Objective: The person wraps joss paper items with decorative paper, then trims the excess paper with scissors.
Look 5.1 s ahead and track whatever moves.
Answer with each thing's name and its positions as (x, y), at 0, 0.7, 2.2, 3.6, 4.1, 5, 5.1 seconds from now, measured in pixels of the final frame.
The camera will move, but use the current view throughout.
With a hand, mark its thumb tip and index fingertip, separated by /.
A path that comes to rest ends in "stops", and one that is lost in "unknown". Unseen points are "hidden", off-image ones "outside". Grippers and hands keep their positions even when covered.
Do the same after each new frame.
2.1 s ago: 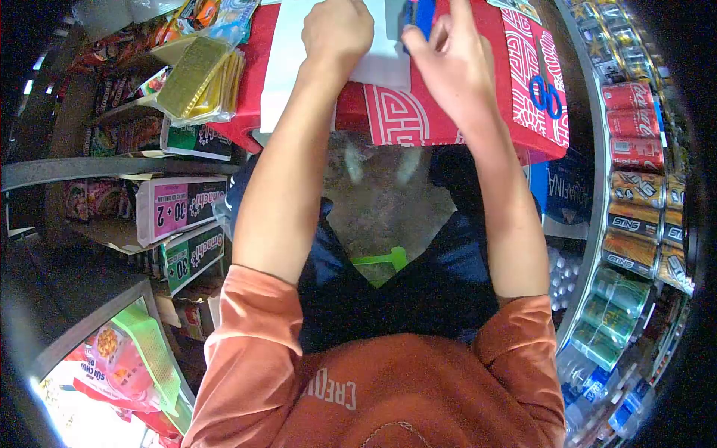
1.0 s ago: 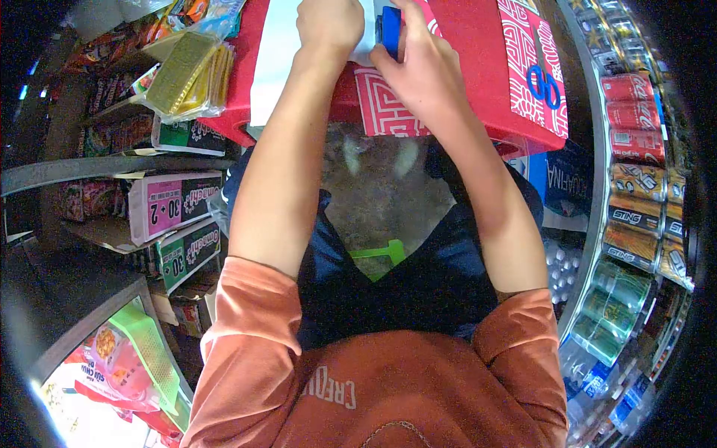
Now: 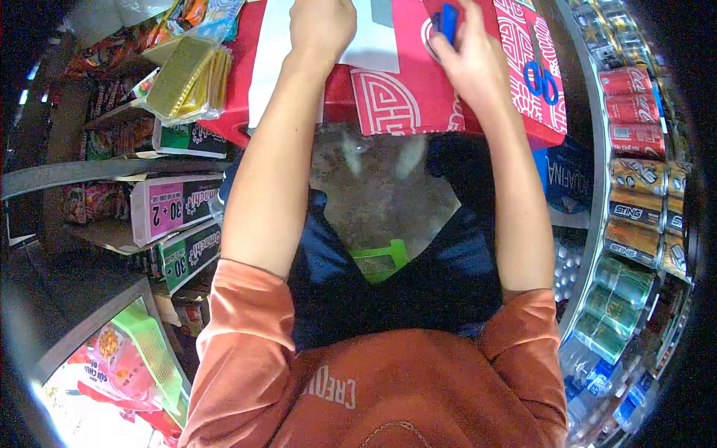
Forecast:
blue stapler: (445, 25) (465, 26) stops
folded white joss paper with silver patch: (373, 34) (398, 33) (364, 29) (370, 50) (376, 49) (378, 49) (377, 57)
left hand: outside outside/(362, 1) outside outside outside outside outside
right hand: (444, 35)/outside (432, 10)/outside outside outside outside outside outside

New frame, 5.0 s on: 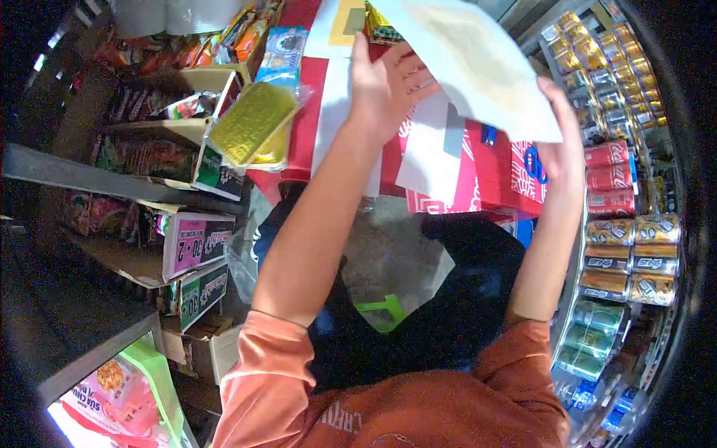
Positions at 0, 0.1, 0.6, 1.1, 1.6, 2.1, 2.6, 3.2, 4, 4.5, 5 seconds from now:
white joss paper with orange and gold patch: (476, 62) (467, 85) (452, 112) (454, 122) (450, 124) (470, 116) (450, 129) (448, 132) (439, 140) (451, 126) (476, 130)
left hand: (351, 31)/(419, 41) (353, 28)/(421, 39) (409, 55)/(430, 63) (432, 65)/(442, 75) (440, 62)/(448, 71) (447, 50)/(449, 58) (456, 83)/(437, 76) (439, 72)/(423, 66) (444, 86)/(442, 94) (453, 70)/(454, 76) (480, 70)/(485, 78)
right hand: (544, 81)/(524, 75) (528, 105)/(515, 101) (511, 133)/(504, 136) (513, 119)/(504, 119) (515, 106)/(509, 106) (533, 113)/(528, 115) (508, 115)/(505, 127) (500, 115)/(498, 124) (470, 111)/(469, 105) (480, 103)/(503, 77) (491, 106)/(484, 91)

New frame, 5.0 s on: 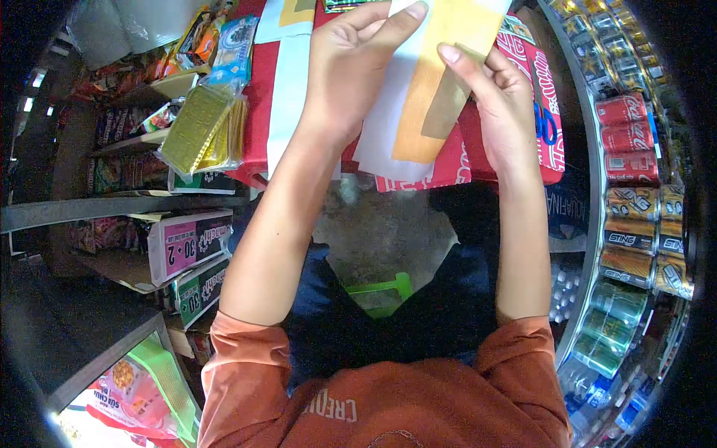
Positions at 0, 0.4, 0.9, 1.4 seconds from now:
white joss paper with orange and gold patch: (435, 84) (437, 80) (423, 97) (414, 97)
left hand: (417, 8)/(433, 18) (426, 9)/(435, 14) outside/(415, 3) outside
right hand: (447, 51)/(441, 36) (447, 55)/(441, 40) (424, 81)/(419, 64) (412, 102)/(404, 84)

